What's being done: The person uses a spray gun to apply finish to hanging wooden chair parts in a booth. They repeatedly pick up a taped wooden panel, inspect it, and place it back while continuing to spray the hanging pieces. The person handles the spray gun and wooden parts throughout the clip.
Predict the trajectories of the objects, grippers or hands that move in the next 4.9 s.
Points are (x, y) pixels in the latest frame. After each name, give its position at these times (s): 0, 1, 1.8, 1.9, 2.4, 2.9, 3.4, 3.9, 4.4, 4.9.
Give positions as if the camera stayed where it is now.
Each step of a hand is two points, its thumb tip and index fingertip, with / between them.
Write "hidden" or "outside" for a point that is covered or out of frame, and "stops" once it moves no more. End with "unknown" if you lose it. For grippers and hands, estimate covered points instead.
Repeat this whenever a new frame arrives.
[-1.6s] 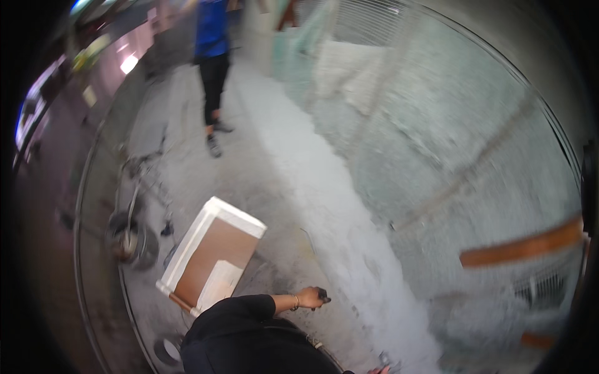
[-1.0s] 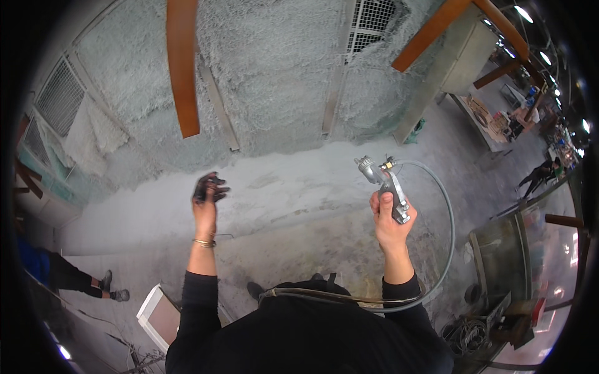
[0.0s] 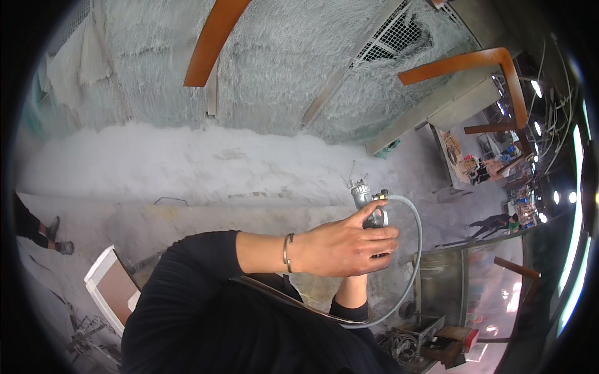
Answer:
silver spray gun with hose: (371, 209) (362, 224) (364, 223) (365, 222) (361, 238) (346, 259) (340, 260) (316, 244) (370, 221) (474, 207)
L-shaped wooden chair part: (215, 33) (215, 33) (215, 33) (215, 33) (215, 33) (215, 33) outside outside outside outside
left hand: (372, 263)/(379, 257) (361, 282)/(371, 276) (358, 283)/(372, 276) (358, 283)/(372, 276) (288, 230)/(296, 208) (156, 91)/(178, 91) (151, 85)/(185, 86) (157, 78)/(188, 83) (162, 77)/(191, 84) (168, 74)/(196, 84)
right hand: (371, 212)/(366, 206) (390, 274)/(395, 250) (351, 237)/(358, 230) (348, 238)/(356, 233) (357, 244)/(351, 238) (352, 288)/(352, 240) (345, 320)/(345, 242) (313, 298)/(326, 220) (379, 308)/(390, 184) (459, 321)/(473, 166)

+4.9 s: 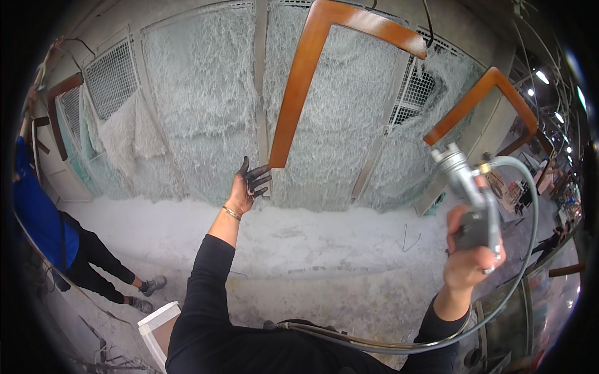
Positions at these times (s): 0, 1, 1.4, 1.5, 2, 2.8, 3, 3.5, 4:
silver spray gun with hose: (473, 201) (508, 247) (501, 229) (504, 221) (527, 184) (498, 265) (483, 280) (457, 307) (437, 313)
L-shaped wooden chair part: (304, 65) (289, 47) (278, 52) (280, 58) (284, 73) (296, 67) (313, 73) (342, 91) (334, 100)
left hand: (246, 157)/(268, 166) (242, 140)/(250, 137) (226, 122)/(231, 121) (220, 117)/(225, 116) (202, 107)/(206, 103) (257, 167)/(267, 166) (278, 177)/(289, 178) (318, 189)/(327, 191) (323, 188)/(334, 186)
right hand: (483, 264)/(473, 180) (515, 295)/(512, 226) (511, 264)/(505, 209) (514, 260)/(504, 206) (540, 201)/(521, 174) (509, 296)/(497, 249) (494, 308)/(485, 264) (474, 344)/(464, 293) (445, 338)/(443, 301)

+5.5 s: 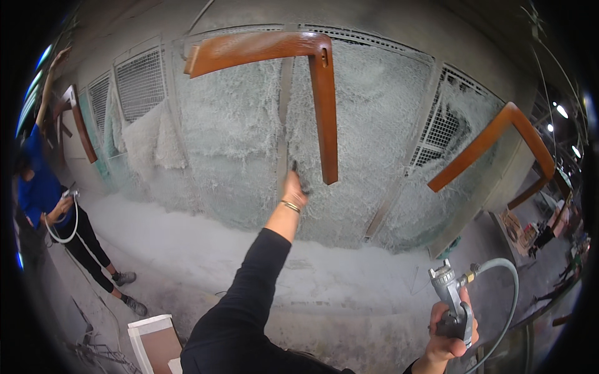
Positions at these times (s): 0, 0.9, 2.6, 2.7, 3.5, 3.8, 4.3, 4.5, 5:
silver spray gun with hose: (452, 302) (441, 302) (406, 304) (417, 301) (329, 298) (427, 282) (382, 326) (380, 336) (405, 332)
L-shaped wooden chair part: (323, 89) (361, 88) (332, 121) (323, 126) (282, 143) (323, 110) (320, 96) (340, 105) (372, 121)
left hand: (287, 160)/(293, 163) (224, 74)/(225, 64) (228, 69)/(223, 53) (285, 68)/(276, 49) (381, 97)/(362, 90) (288, 72)/(276, 53) (179, 63)/(184, 56) (190, 62)/(194, 57) (207, 67)/(213, 63)
right hand: (460, 353)/(466, 285) (454, 362)/(449, 273) (396, 335)/(408, 291) (402, 346)/(419, 284) (309, 309)/(333, 273) (406, 332)/(430, 269) (390, 330)/(377, 331) (386, 338)/(374, 338) (411, 336)/(398, 333)

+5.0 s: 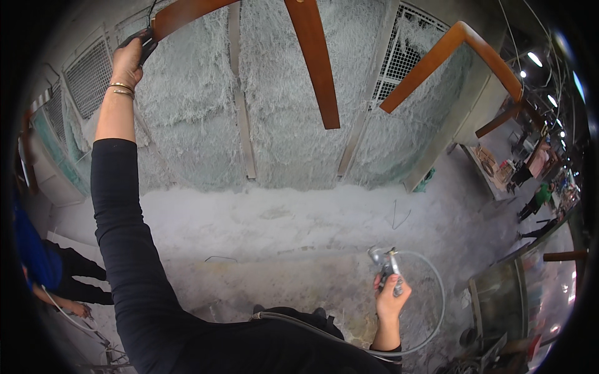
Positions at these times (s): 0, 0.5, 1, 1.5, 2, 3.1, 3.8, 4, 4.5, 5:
silver spray gun with hose: (388, 267) (360, 248) (274, 256) hidden hidden hidden hidden hidden hidden hidden
wooden panel with masking tape: (185, 347) (185, 347) (185, 347) (185, 347) (176, 356) (157, 308) (343, 176) (397, 153) (425, 77) (367, 63)
L-shaped wooden chair part: (314, 47) (250, 10) (250, 10) (250, 10) (250, 10) (250, 10) (250, 10) (250, 10) (281, 28) (232, 44)
left hand: (142, 36)/(148, 30) (210, 254)/(211, 250) (256, 304)/(270, 308) outside/(193, 324) outside (136, 346)/(118, 330) (283, 177)/(254, 148) (280, 131)/(270, 117) (291, 124)/(307, 123) (269, 163)/(280, 153)
right hand: (395, 271)/(382, 269) (360, 243)/(358, 248) (262, 246)/(268, 256) (272, 256)/(279, 254) (261, 281)/(264, 274) (117, 324)/(102, 283) (371, 171)/(409, 159) (424, 124)/(459, 117) (442, 28)/(475, 43) outside/(427, 4)

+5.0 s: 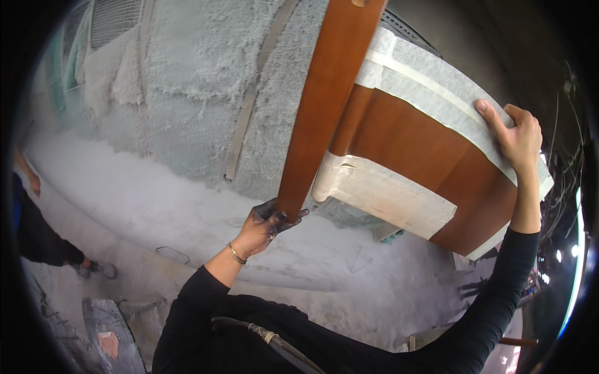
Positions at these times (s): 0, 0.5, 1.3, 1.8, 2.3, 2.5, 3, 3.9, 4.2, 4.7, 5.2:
L-shaped wooden chair part: (329, 84) (351, 87) (422, 109) (430, 122) (431, 116) (428, 114) (428, 114) (424, 114) (425, 113) (424, 111) (419, 108)
left hand: (285, 211)/(294, 197) (293, 217)/(302, 199) (339, 236)/(345, 217) (336, 244)/(341, 225) stops
right hand: (478, 105)/(508, 136) (478, 101)/(506, 130) (473, 99)/(500, 130) (470, 93)/(501, 123) (471, 88)/(501, 121) (468, 89)/(502, 122) (466, 89)/(501, 123) (464, 89)/(498, 121) stops

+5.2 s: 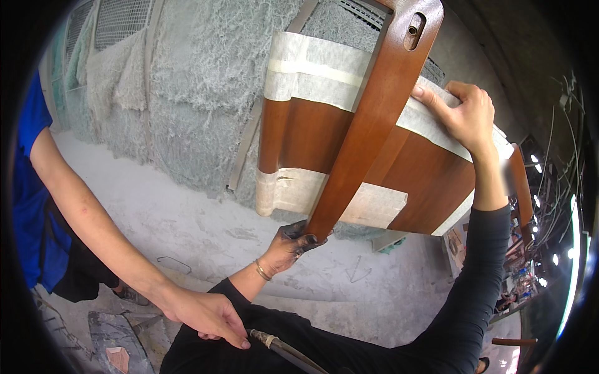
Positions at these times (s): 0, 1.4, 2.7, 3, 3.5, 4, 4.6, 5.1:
wooden panel with masking tape: (391, 151) (366, 285) (336, 310) (345, 310) (397, 289) (429, 241) (440, 195) (438, 180)
L-shaped wooden chair part: (377, 112) (346, 75) stops
L-shaped wooden chair part: (522, 182) (522, 182) (522, 182) (522, 182) (522, 182) (491, 146) (458, 153) (457, 151)
left hand: (315, 236)/(321, 222) (292, 215)/(297, 222) (315, 269)/(313, 271) (323, 271)/(322, 273) (357, 250)/(364, 236) (382, 155)/(380, 145) (389, 199)/(392, 197) (388, 198)/(389, 199)
right hand: (416, 92)/(455, 116) (386, 256)/(405, 272) (366, 290)/(367, 310) (371, 292)/(378, 311) (418, 283)/(427, 306) (439, 228)/(451, 247) (464, 181)/(472, 204) (463, 160)/(469, 182)

